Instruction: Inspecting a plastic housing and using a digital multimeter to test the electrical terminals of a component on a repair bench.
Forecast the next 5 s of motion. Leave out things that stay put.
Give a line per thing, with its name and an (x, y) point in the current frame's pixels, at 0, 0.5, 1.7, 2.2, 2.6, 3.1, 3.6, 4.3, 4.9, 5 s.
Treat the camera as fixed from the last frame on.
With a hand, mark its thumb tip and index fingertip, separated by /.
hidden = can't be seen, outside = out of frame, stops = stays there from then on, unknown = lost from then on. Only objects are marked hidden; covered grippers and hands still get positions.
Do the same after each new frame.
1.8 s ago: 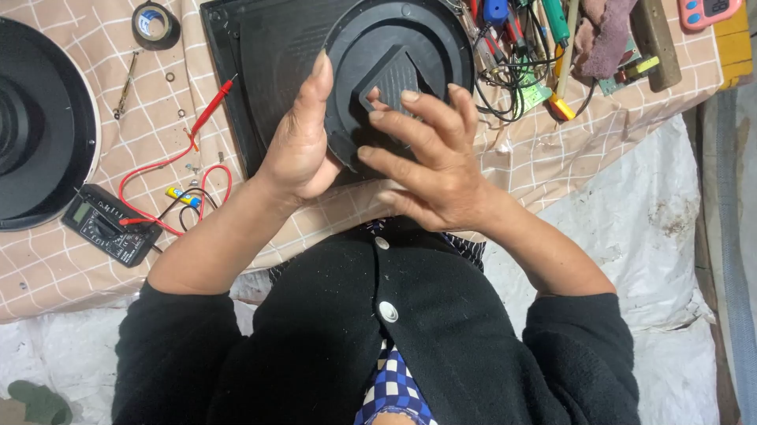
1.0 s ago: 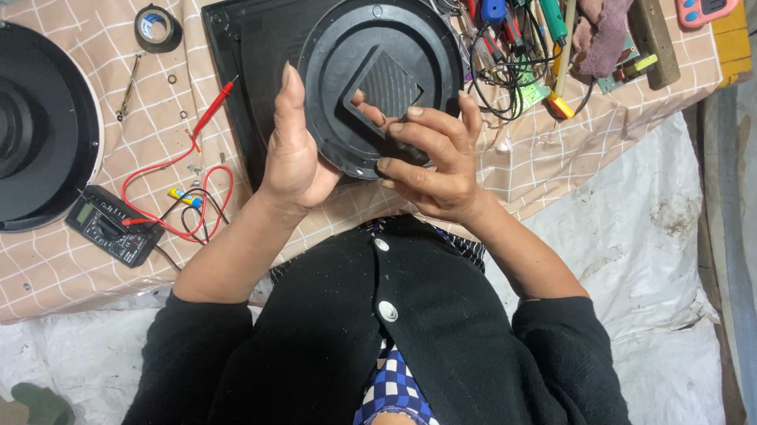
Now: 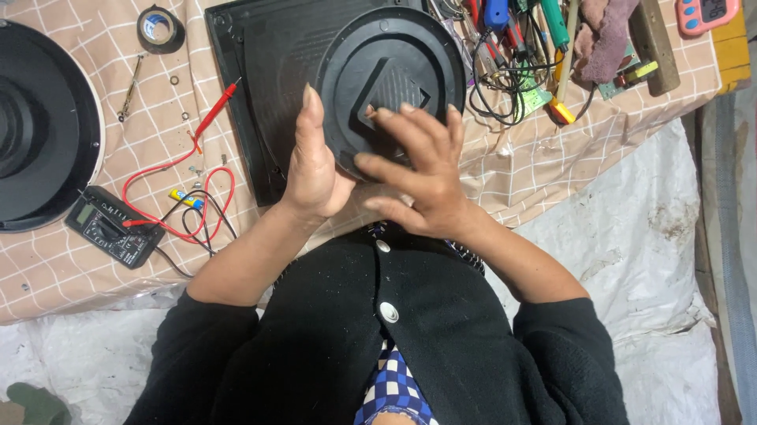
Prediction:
round black plastic housing with square opening: (390, 93) (402, 95) (384, 114) (377, 120) (376, 168) (363, 194) stops
left hand: (304, 89)/(377, 76) (323, 104)/(367, 87) (351, 174)/(346, 165) (352, 187)/(361, 173) (367, 175)/(361, 167) (362, 181)/(366, 169) (364, 181)/(364, 170) (365, 176)/(361, 170) (367, 179)/(364, 168) (376, 180)/(376, 169)
right hand: (364, 203)/(355, 159) (360, 199)/(351, 154) (405, 183)/(395, 183) (382, 182)/(380, 177) (384, 173)/(391, 169) (385, 172)/(386, 170) (384, 171)/(375, 173) (387, 173)/(386, 168) (393, 169)/(394, 165) (391, 170)/(392, 167)

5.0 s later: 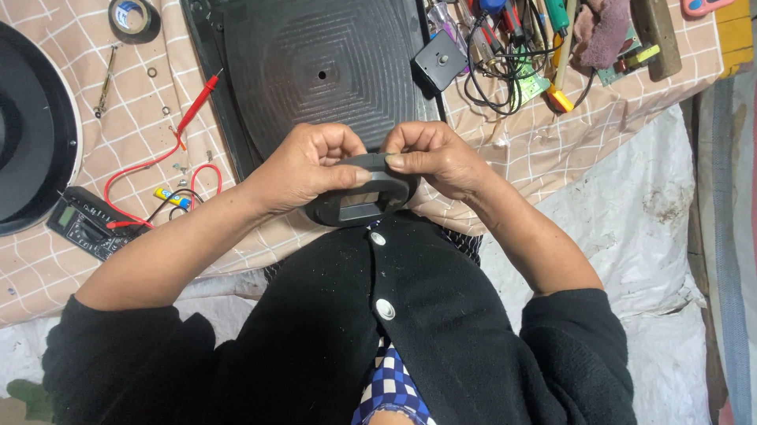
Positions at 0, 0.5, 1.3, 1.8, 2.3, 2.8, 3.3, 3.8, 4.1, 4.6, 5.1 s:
round black plastic housing with square opening: (361, 192) (364, 194) (363, 186) (386, 88) (385, 81) (380, 57) (387, 60) (391, 63) (382, 89) (365, 94) (366, 113)
left hand: (370, 177)/(371, 165) (370, 165)/(374, 167) (362, 148)/(362, 152) (307, 105)/(337, 95) (332, 114)/(342, 78) (321, 103)/(335, 71) (329, 104)/(339, 63) (327, 83)/(319, 23) (359, 119)/(351, 28) (358, 92)/(375, 63) (352, 113)/(358, 97)
right hand: (386, 166)/(387, 163) (385, 169)/(390, 167) (389, 155)/(389, 153) (382, 172)/(385, 185) (360, 172)/(349, 155) (354, 181)/(350, 126) (363, 181)/(357, 135) (396, 135)/(386, 131) (418, 104)/(426, 98) (428, 69)/(428, 68) (411, 91)/(405, 91)

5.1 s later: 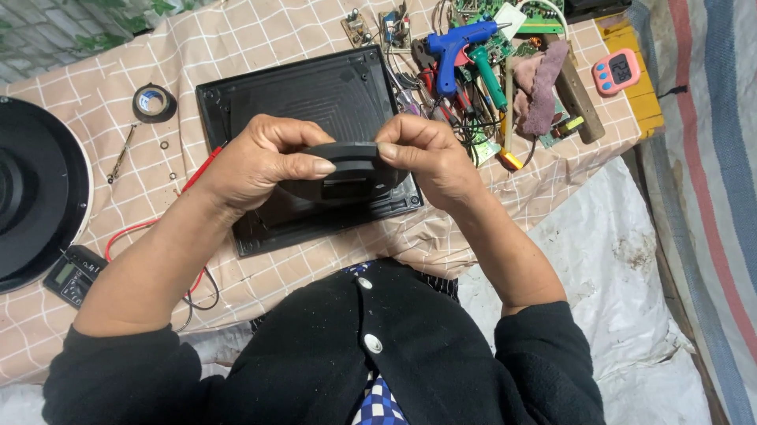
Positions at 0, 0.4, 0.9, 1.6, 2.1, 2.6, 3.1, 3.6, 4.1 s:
round black plastic housing with square opening: (345, 170) (344, 173) (329, 163) (321, 172) (322, 174) (327, 177) (292, 174) (297, 178) (293, 150)
left hand: (335, 170)/(339, 159) (334, 172)/(334, 156) (307, 135)/(307, 129) (315, 150)/(318, 145) (322, 152)/(320, 145) (324, 152)/(317, 150) (259, 139)/(260, 135) (263, 150)/(276, 143) (240, 130)/(236, 138)
right hand: (380, 153)/(376, 153) (367, 150)/(364, 150) (373, 120)/(365, 123) (331, 139)/(328, 136) (333, 145)/(334, 144) (329, 147)/(331, 149) (330, 141)/(321, 130) (331, 143)/(324, 134) (347, 142)/(346, 141)

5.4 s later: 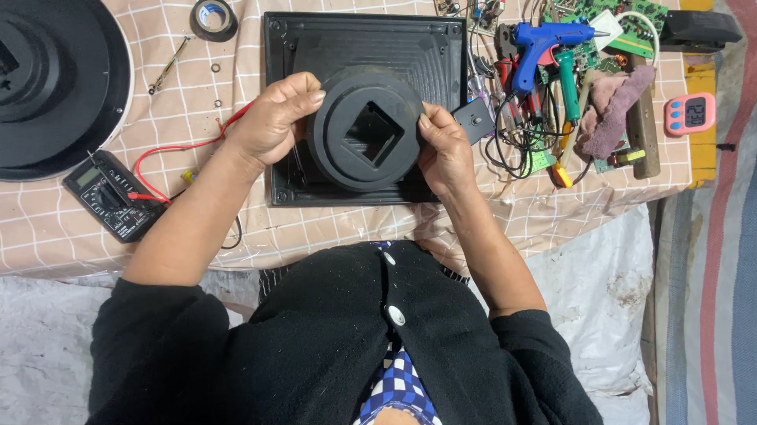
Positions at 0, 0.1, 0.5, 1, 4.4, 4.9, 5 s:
round black plastic housing with square opening: (368, 129) (368, 132) (353, 132) (274, 116) hidden hidden hidden
left hand: (322, 95)/(310, 103) (322, 99)/(306, 109) (302, 92)/(300, 98) (201, 82)/(211, 101) unknown
right hand: (421, 121)/(414, 107) (421, 121)/(414, 108) (404, 116)/(397, 102) (323, 85)/(319, 73) (237, 262)/(218, 241) (259, 263)/(234, 249) (266, 279)/(234, 258)

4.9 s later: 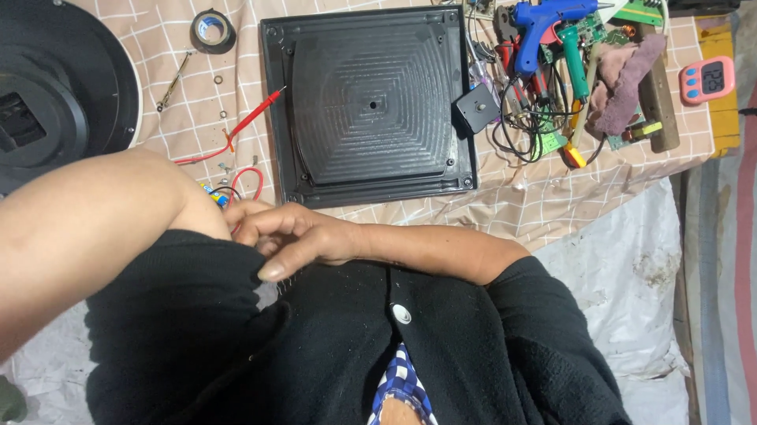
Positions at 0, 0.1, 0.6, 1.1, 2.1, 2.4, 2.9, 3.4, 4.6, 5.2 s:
black digital multimeter: (125, 214) (125, 214) (125, 214) (125, 214) (125, 214) (125, 214) (132, 215) (132, 216) (143, 208) (145, 207)
small black square clock movement: (475, 110) (475, 110) (475, 110) (475, 110) (475, 110) (475, 110) (472, 109) (477, 97) (398, 124) (413, 128)
black test probe with lead: (130, 201) (130, 201) (130, 201) (130, 201) (130, 201) (130, 201) (130, 201) (129, 198) (139, 194) (146, 192)
right hand: (268, 278)/(244, 266) (276, 294)/(244, 275) (476, 138)/(498, 115) (469, 140)/(507, 119) (454, 137)/(495, 107) (458, 137)/(496, 104) (458, 132)/(496, 99) (468, 130)/(488, 88) (406, 105)/(419, 119) (394, 89)/(423, 56)

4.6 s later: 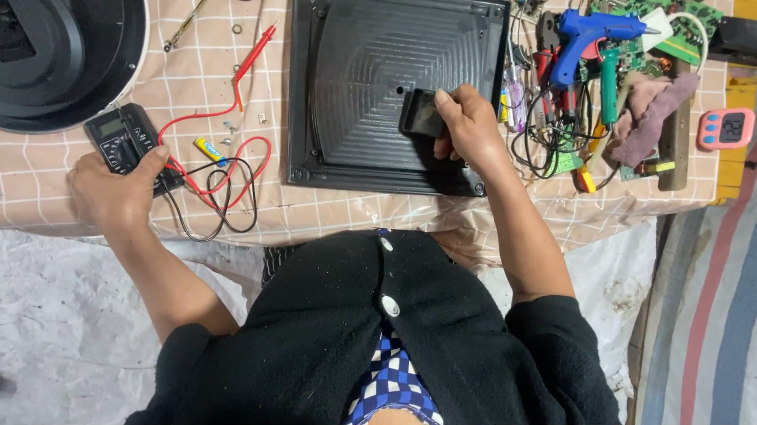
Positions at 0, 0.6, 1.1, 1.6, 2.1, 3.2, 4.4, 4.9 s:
black digital multimeter: (134, 151) (133, 148) (120, 131) (110, 131) (98, 147) (441, 169) (414, 109) (407, 92)
small black square clock movement: (426, 113) (442, 121) stops
red test probe with lead: (254, 53) (254, 53) (254, 53) (254, 53) (347, 86) (466, 91) (578, 123) (499, 157)
black test probe with lead: (132, 136) (142, 136) (130, 117) (146, 114) (87, 109) hidden (545, 144) (482, 169)
left hand: (164, 149)/(117, 163) (174, 157)/(107, 147) (161, 139)/(129, 121) (191, 156)/(140, 97) (104, 182)/(72, 88) (390, 191)/(445, 162) (383, 80)/(387, 72) (385, 66)/(416, 75)
right hand: (438, 94)/(447, 112) (430, 75)/(465, 46) (347, 136)/(349, 116) (265, 129)/(252, 121) (302, 105)/(282, 74) (457, 156)/(451, 110) (534, 168)/(537, 174) (481, 186)/(491, 160)

